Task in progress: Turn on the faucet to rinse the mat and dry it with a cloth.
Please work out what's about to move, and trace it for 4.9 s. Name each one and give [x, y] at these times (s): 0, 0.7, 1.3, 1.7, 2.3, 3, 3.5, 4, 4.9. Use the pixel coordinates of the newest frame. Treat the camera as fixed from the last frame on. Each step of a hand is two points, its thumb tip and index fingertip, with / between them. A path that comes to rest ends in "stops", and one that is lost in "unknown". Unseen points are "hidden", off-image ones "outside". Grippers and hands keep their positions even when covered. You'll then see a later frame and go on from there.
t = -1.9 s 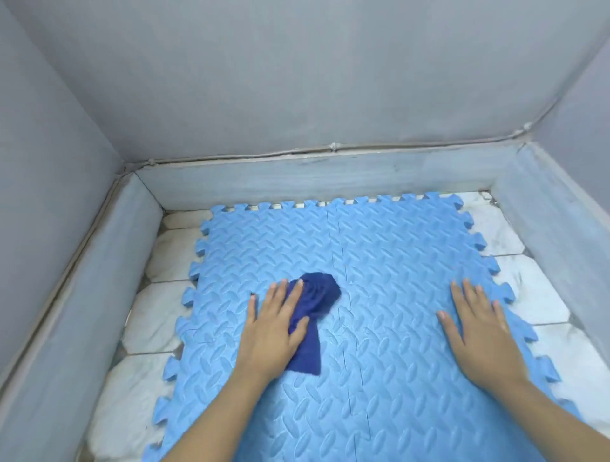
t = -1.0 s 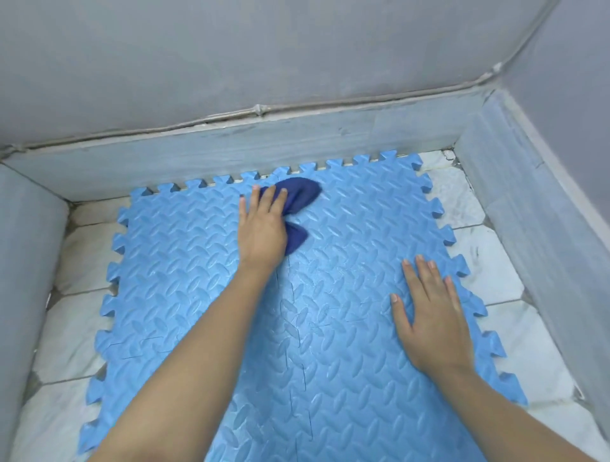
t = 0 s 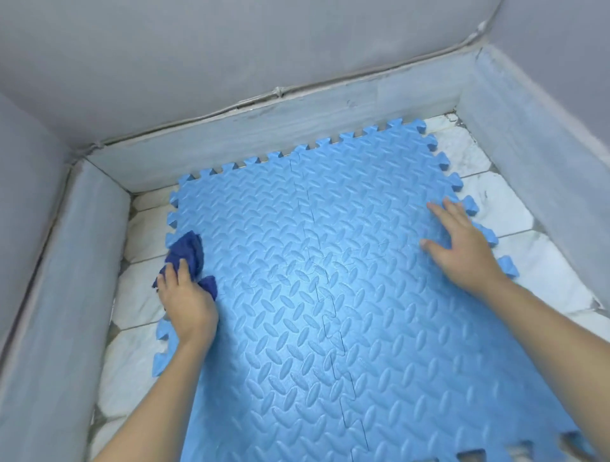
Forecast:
dark blue cloth: [188, 265] [352, 189] [429, 204] [437, 249] [442, 341] [402, 335] [399, 380] [369, 406] [337, 408]
left hand: [194, 294]/[182, 270] [356, 190]/[349, 173] [429, 213]/[434, 186] [441, 269]/[454, 229] [443, 364]/[472, 332] [407, 350]/[430, 324] [418, 413]/[425, 380] [370, 441]/[386, 403] [319, 430]/[341, 395]
right hand: [424, 241]/[432, 208] [499, 297]/[515, 265] [515, 307]/[521, 275] [515, 302]/[516, 271] [530, 387]/[565, 364] [526, 387]/[564, 359] [532, 391]/[568, 361] [495, 392]/[491, 338] [517, 393]/[495, 339]

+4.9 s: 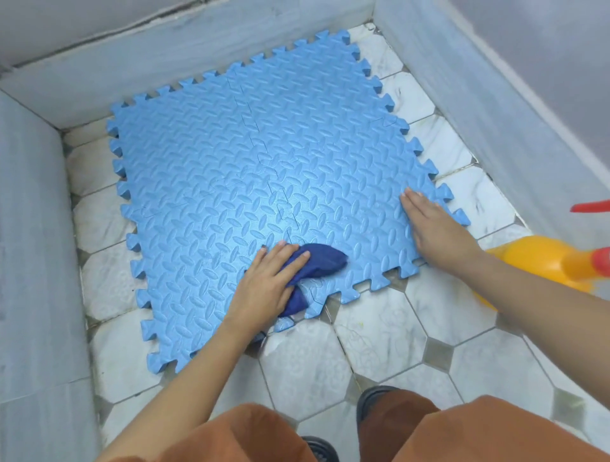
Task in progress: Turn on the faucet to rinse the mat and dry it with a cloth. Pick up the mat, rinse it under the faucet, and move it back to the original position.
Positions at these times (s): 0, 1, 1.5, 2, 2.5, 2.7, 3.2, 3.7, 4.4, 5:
blue interlocking foam mat: [270, 179] [270, 179] [270, 179] [270, 179] [273, 187] [272, 184] [216, 64] [211, 7] outside outside
dark blue cloth: [300, 274] [429, 323] [430, 326] [430, 326] [430, 326] [430, 326] hidden hidden hidden hidden
left hand: [287, 280]/[300, 254] [466, 320]/[459, 290] [427, 282]/[432, 265] [185, 216]/[154, 197] [138, 206]/[131, 227] [113, 195]/[128, 221] outside [13, 53]/[1, 81] outside outside
right hand: [422, 226]/[407, 194] [505, 243]/[511, 212] [481, 237]/[489, 205] [386, 196]/[422, 140] [389, 133]/[422, 145] [406, 114]/[422, 140] [399, 6]/[430, 2] outside outside outside

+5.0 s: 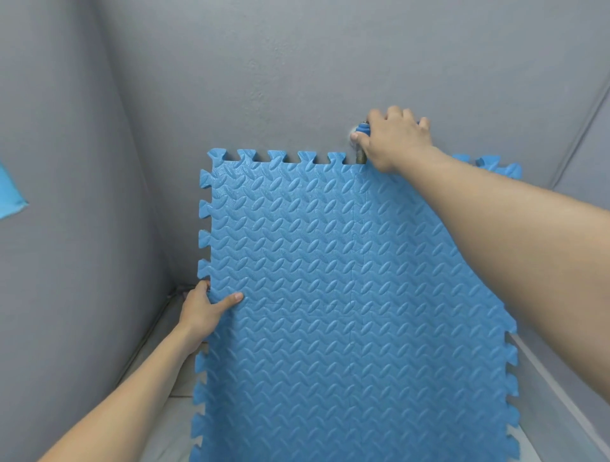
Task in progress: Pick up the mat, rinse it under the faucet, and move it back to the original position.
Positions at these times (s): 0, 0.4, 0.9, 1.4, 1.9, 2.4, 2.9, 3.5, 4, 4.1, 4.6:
blue interlocking foam mat: [355, 310] [360, 316] [365, 317] [399, 337] [358, 333] [308, 344] [341, 337] [374, 335] [323, 347] [325, 350] [328, 356]
left hand: [243, 292]/[226, 282] [249, 295]/[231, 285] [251, 280]/[246, 283] [281, 278]/[275, 291] [239, 283]/[241, 291] [188, 273]/[178, 286] [214, 261]/[202, 280] [254, 284]/[240, 311] [199, 290]/[190, 316] [195, 291]/[189, 313] [204, 288]/[200, 309]
right hand: [356, 130]/[376, 124] [355, 129]/[380, 124] [370, 134]/[381, 118] [437, 229]/[444, 189] [264, 266]/[276, 231] [440, 309]/[460, 290] outside/[200, 452] [386, 268]/[408, 244] [340, 278]/[349, 245] [383, 287]/[398, 257] [350, 251]/[362, 214]

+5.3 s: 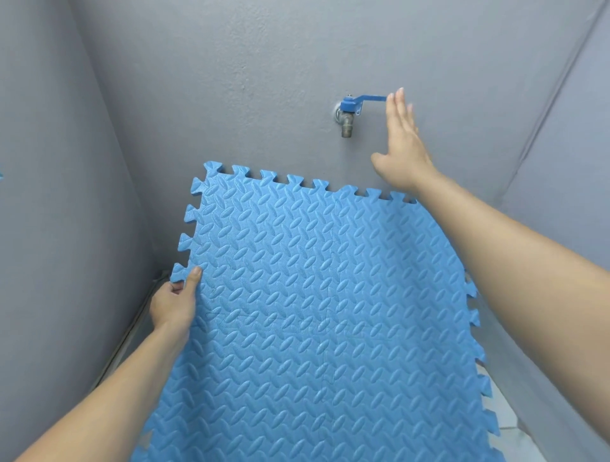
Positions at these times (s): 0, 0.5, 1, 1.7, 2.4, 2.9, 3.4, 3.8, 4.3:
blue interlocking foam mat: [324, 324] [329, 340] [341, 346] [403, 9] hidden hidden hidden hidden hidden
left hand: [195, 265]/[190, 287] [215, 276]/[190, 281] [224, 291]/[188, 280] outside unknown
right hand: [382, 159]/[395, 102] [453, 298]/[464, 312] [486, 293]/[499, 320] outside unknown

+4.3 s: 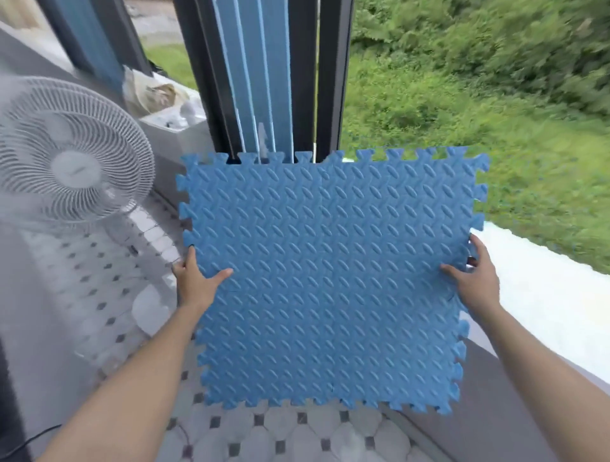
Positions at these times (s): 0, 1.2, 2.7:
blue interlocking foam mat: [331, 284] [237, 383] [238, 385]
left hand: [232, 267]/[190, 247] [185, 419]/[154, 432] [208, 395]/[191, 395]
right hand: [439, 265]/[466, 234] [274, 332]/[272, 314] [273, 366]/[275, 347]

